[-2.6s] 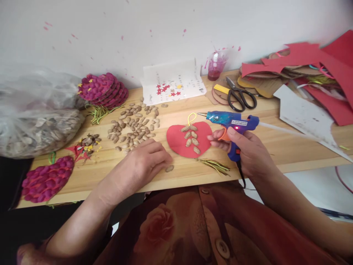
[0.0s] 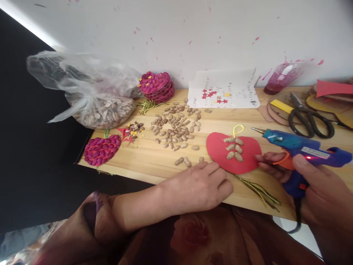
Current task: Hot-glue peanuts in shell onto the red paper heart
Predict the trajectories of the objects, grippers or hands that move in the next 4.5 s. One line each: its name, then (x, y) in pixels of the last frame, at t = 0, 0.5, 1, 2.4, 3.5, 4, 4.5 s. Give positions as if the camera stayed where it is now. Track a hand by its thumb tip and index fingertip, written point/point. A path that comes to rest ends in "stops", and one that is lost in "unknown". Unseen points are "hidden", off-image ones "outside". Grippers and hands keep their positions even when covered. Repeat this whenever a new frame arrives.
peanut in shell: (188, 162) (188, 162) (188, 162) (193, 162) (242, 168) stops
peanut in shell: (179, 161) (179, 161) (179, 161) (179, 161) (179, 161) (175, 163) (172, 165)
left hand: (221, 188)/(220, 188) (177, 152)/(186, 149) (188, 164)/(190, 162) (195, 164)/(198, 161) (249, 171)/(247, 166) (179, 162)/(182, 155) (179, 165)/(183, 162)
right hand: (285, 151)/(280, 156) (291, 155)/(278, 155) stops

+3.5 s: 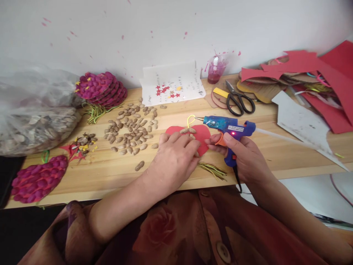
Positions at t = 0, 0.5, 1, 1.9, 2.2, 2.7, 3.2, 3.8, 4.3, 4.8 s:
blue hot glue gun: (232, 129) (231, 129) (231, 129) (232, 130) (232, 130) (229, 132) (222, 137) (218, 138) stops
peanut in shell: (140, 166) (135, 168) (131, 171) (185, 152) (187, 152) stops
left hand: (199, 155)/(198, 151) (137, 165)/(139, 158) (139, 168)/(143, 164) (187, 151)/(190, 151) (182, 151)/(187, 148) (185, 158)/(192, 151) (186, 157)/(192, 151) (186, 158)/(190, 154) (186, 158)/(189, 153) (187, 157)/(187, 151)
right hand: (222, 133)/(217, 137) (222, 133)/(217, 138) (222, 133)/(217, 139) (222, 134)/(217, 139) (223, 134)/(217, 140) (219, 139)/(212, 143) (214, 145)/(207, 145) (212, 147)/(203, 146) (212, 144)/(204, 144) (212, 147)/(203, 147)

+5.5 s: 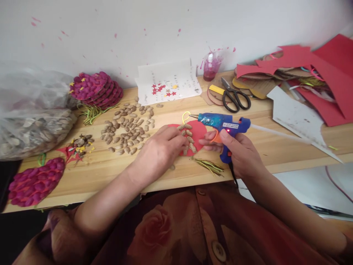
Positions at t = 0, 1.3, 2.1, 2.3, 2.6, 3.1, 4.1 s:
blue hot glue gun: (226, 125) (231, 122) (236, 137) (231, 138) (229, 138) stops
peanut in shell: (192, 148) hidden (177, 127) (174, 127) stops
left hand: (185, 146)/(187, 147) (193, 146)/(190, 146) (177, 127)/(176, 130) (173, 127)/(175, 129) (173, 129)/(176, 129) stops
right hand: (219, 130)/(212, 136) (225, 125)/(216, 133) (226, 148)/(214, 158) (219, 150)/(212, 166) (217, 150)/(210, 172) (217, 151)/(210, 176) (216, 148)/(209, 166)

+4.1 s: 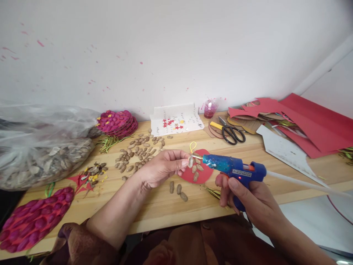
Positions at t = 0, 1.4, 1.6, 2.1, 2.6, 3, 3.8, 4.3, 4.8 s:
blue hot glue gun: (236, 169) (233, 177) (233, 177) (237, 157) (225, 146) stops
peanut in shell: (191, 161) (187, 155) (187, 155) (192, 159) hidden hidden hidden hidden (205, 175)
left hand: (192, 162)/(191, 162) (187, 156)/(186, 158) (187, 156)/(185, 158) (192, 160)/(190, 159) (204, 174)/(203, 175) (210, 177)/(204, 176) (204, 176)/(201, 176) (205, 177)/(202, 177) (200, 171)/(206, 169)
right hand: (228, 178)/(222, 196) (224, 186)/(221, 201) (224, 186)/(221, 201) (230, 161)/(222, 168) (219, 147)/(215, 153) stops

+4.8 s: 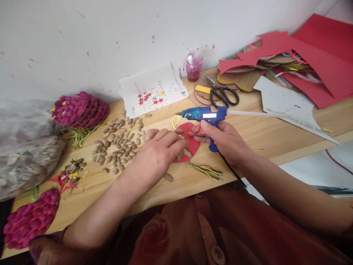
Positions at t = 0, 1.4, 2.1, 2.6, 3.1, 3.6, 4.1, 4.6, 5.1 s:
blue hot glue gun: (207, 116) (206, 117) (206, 117) (206, 120) (206, 121) (209, 121) (211, 147) (206, 146) (208, 145)
peanut in shell: (180, 155) hidden (180, 155) (176, 153) (175, 152) (164, 145) (155, 145) (154, 147) (153, 148)
left hand: (181, 150)/(189, 146) (191, 151)/(191, 154) (181, 158)/(176, 156) (174, 155)/(174, 155) (174, 154)/(173, 155) (166, 150)/(165, 149) (152, 147)/(154, 153) (150, 147)/(154, 152) (149, 148)/(153, 153)
right hand: (198, 121)/(197, 128) (198, 121)/(196, 128) (198, 123)/(196, 129) (198, 127)/(197, 132) (197, 126)/(196, 132) (203, 127)/(199, 134) (199, 163)/(193, 166) (197, 161)/(194, 168) (199, 160)/(195, 166)

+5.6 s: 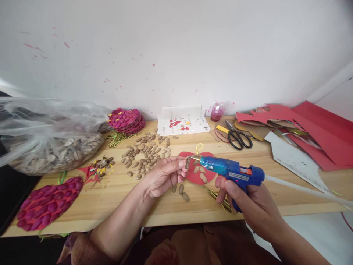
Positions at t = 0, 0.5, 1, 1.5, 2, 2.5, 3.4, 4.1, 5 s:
blue hot glue gun: (233, 172) (234, 173) (230, 182) (229, 182) (229, 181) (236, 165) (239, 155) (228, 154) (227, 154)
peanut in shell: (188, 162) (187, 161) (186, 159) (186, 160) (186, 160) (189, 163) (196, 172) (195, 178) (194, 177)
left hand: (188, 162)/(184, 168) (187, 162)/(181, 170) (186, 159)/(181, 167) (186, 160)/(182, 168) (186, 161)/(181, 168) (189, 163)/(187, 166) (199, 172)/(195, 171) (193, 177)/(191, 179) (192, 175)/(190, 177)
right hand: (224, 182)/(219, 192) (225, 183)/(219, 188) (221, 193)/(219, 207) (220, 194)/(219, 207) (221, 192)/(221, 209) (227, 169)/(222, 176) (233, 156)/(226, 162) (224, 155)/(217, 161) (222, 155)/(217, 162)

